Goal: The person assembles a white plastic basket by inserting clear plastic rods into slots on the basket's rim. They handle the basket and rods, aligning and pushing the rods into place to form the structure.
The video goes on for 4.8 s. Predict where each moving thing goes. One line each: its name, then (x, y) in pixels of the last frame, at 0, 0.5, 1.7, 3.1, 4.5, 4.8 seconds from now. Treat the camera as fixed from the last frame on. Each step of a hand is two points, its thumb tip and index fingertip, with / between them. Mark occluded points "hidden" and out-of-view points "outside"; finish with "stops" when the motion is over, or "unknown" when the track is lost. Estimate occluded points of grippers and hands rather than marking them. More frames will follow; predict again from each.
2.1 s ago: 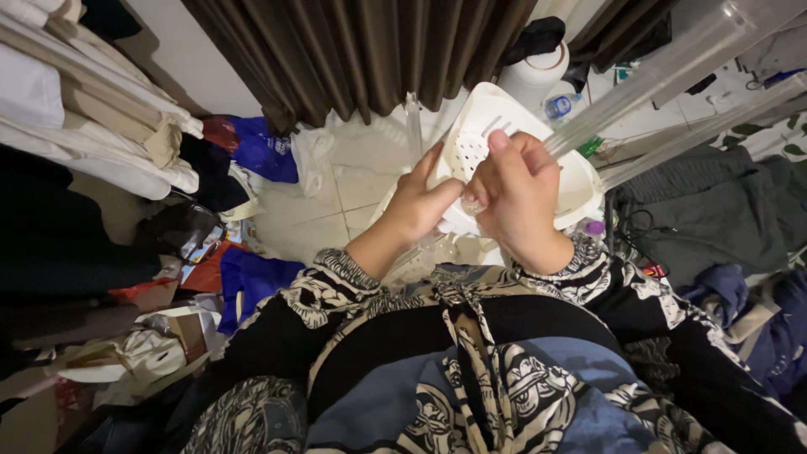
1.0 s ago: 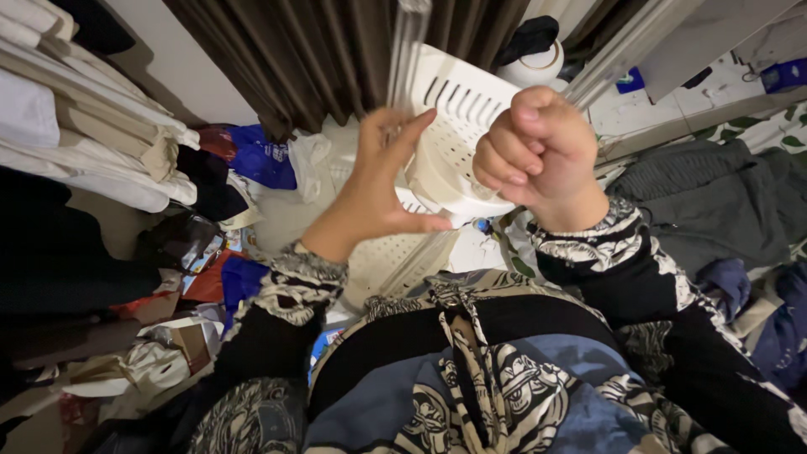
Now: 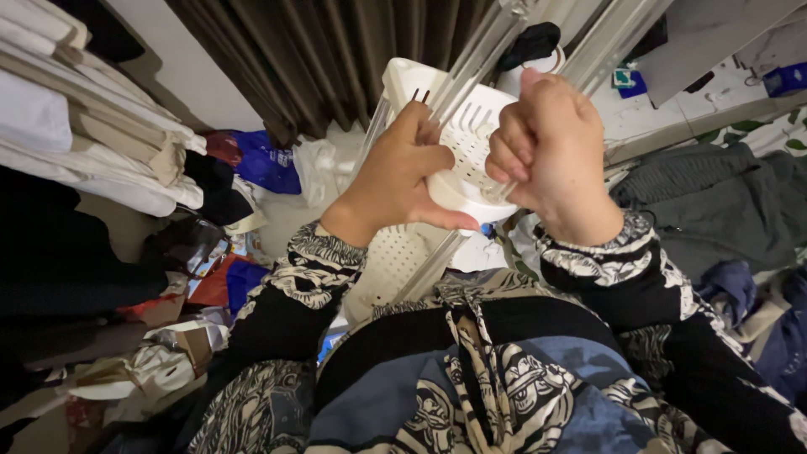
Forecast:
white plastic tiered basket rack: (464, 141) (468, 146) (473, 119) (495, 130) (566, 175) (583, 146)
clear plastic rod: (593, 61) (610, 73) (606, 73) (568, 75) (543, 101) (581, 90)
clear plastic rod: (467, 73) (440, 71) (325, 89) hidden (398, 159) (412, 144)
left hand: (467, 231)/(441, 173) (457, 231)/(440, 176) (462, 176)/(402, 104) (441, 198)/(419, 149) (430, 192)/(453, 191) (456, 182)/(467, 162)
right hand: (536, 69)/(541, 122) (537, 89)/(537, 144) (515, 114)/(536, 153) (487, 135)/(483, 152) (454, 159)/(466, 193) (493, 208)/(516, 211)

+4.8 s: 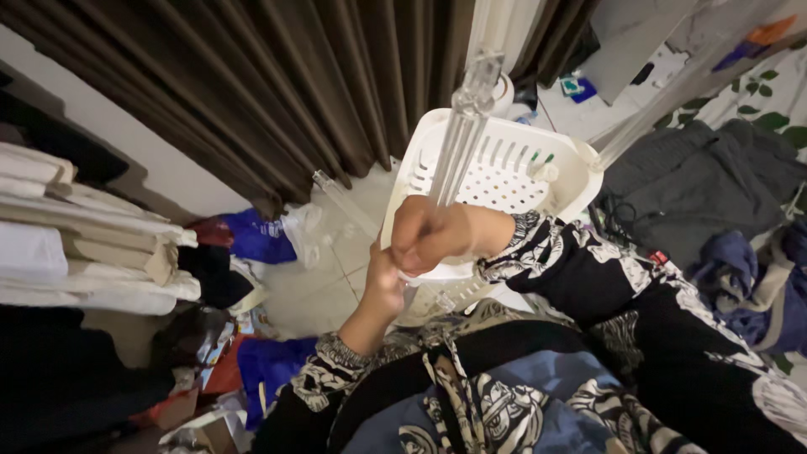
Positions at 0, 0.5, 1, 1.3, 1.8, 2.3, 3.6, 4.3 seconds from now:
white plastic tiered basket rack: (492, 187) (461, 182) (489, 202) (498, 188) (451, 128) (416, 116) (410, 168) (394, 172)
clear plastic rod: (456, 154) (496, 150) (480, 146) (497, 169) (498, 87) (518, 101) (501, 109) (540, 152)
clear plastic rod: (356, 214) (360, 200) (369, 200) (374, 200) (347, 172) (323, 164) (450, 270) (472, 337)
left hand: (401, 239)/(411, 217) (410, 226)/(432, 207) (402, 239)/(421, 207) (417, 236)/(436, 197) (404, 187)/(388, 148) (401, 190)/(362, 123) (416, 263)/(403, 237) (432, 256)/(435, 249)
right hand: (410, 269)/(439, 263) (445, 260)/(471, 243) (407, 216)/(419, 245) (432, 267)/(461, 264) (419, 152)/(433, 172) (431, 159)/(447, 183) (445, 155)/(467, 178) (479, 177)/(502, 216)

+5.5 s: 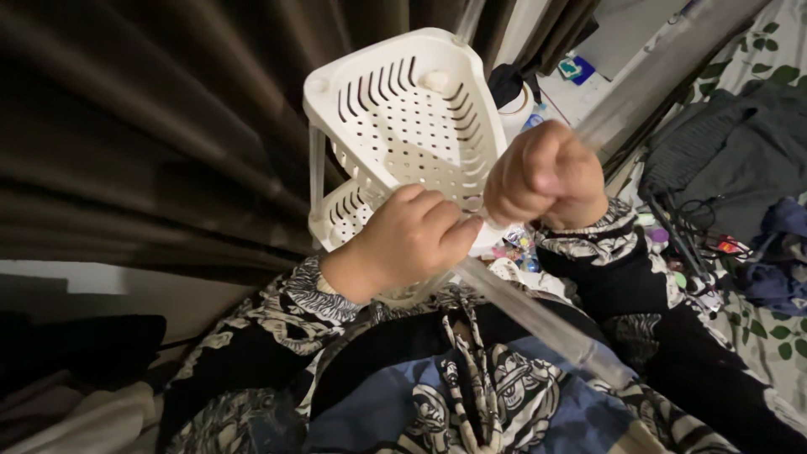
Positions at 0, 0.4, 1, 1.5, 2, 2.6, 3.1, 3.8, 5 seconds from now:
white plastic tiered basket rack: (410, 129) (401, 122) (421, 127) (413, 123) (419, 124) (423, 130) (442, 131) (460, 151) (449, 181)
clear plastic rod: (618, 111) (612, 109) (593, 98) (597, 94) (623, 110) (626, 113) (573, 47) (588, 36) (569, 70)
clear plastic rod: (520, 309) (513, 301) (491, 303) (496, 300) (496, 320) (493, 316) (463, 198) (465, 108) (445, 187)
left hand: (460, 233)/(470, 220) (458, 221)/(460, 215) (457, 225)/(457, 219) (457, 226)/(460, 215) (465, 235)/(460, 228) (463, 233)/(459, 228) (445, 167)/(452, 171) (443, 162)/(447, 150) (439, 205)/(431, 196)
right hand: (533, 169)/(557, 184) (519, 149)/(553, 178) (505, 133)/(526, 176) (505, 139)/(537, 177) (521, 180)/(552, 197) (522, 176)/(558, 195) (535, 65)/(554, 124) (547, 32)/(561, 94) (516, 125)/(517, 122)

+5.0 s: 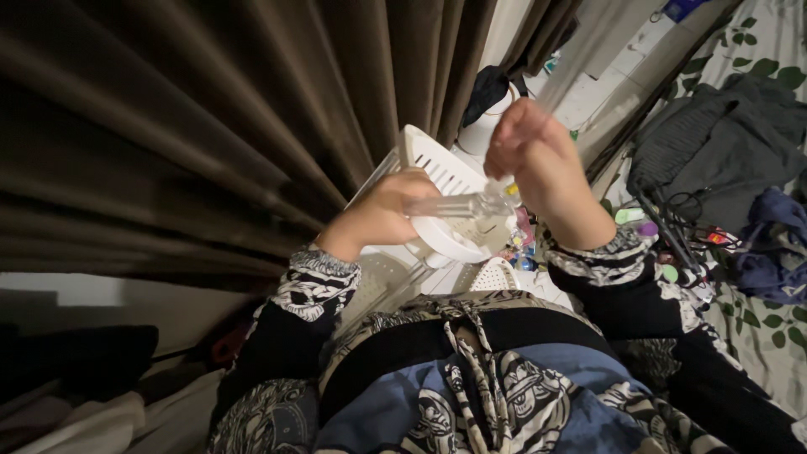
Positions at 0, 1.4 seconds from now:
white plastic tiered basket rack: (451, 199) (433, 182)
clear plastic rod: (552, 91) (369, 161)
clear plastic rod: (448, 206) (359, 187)
left hand: (443, 223)/(435, 215) (397, 212)/(404, 193)
right hand: (508, 144)/(509, 140) (478, 242)/(469, 223)

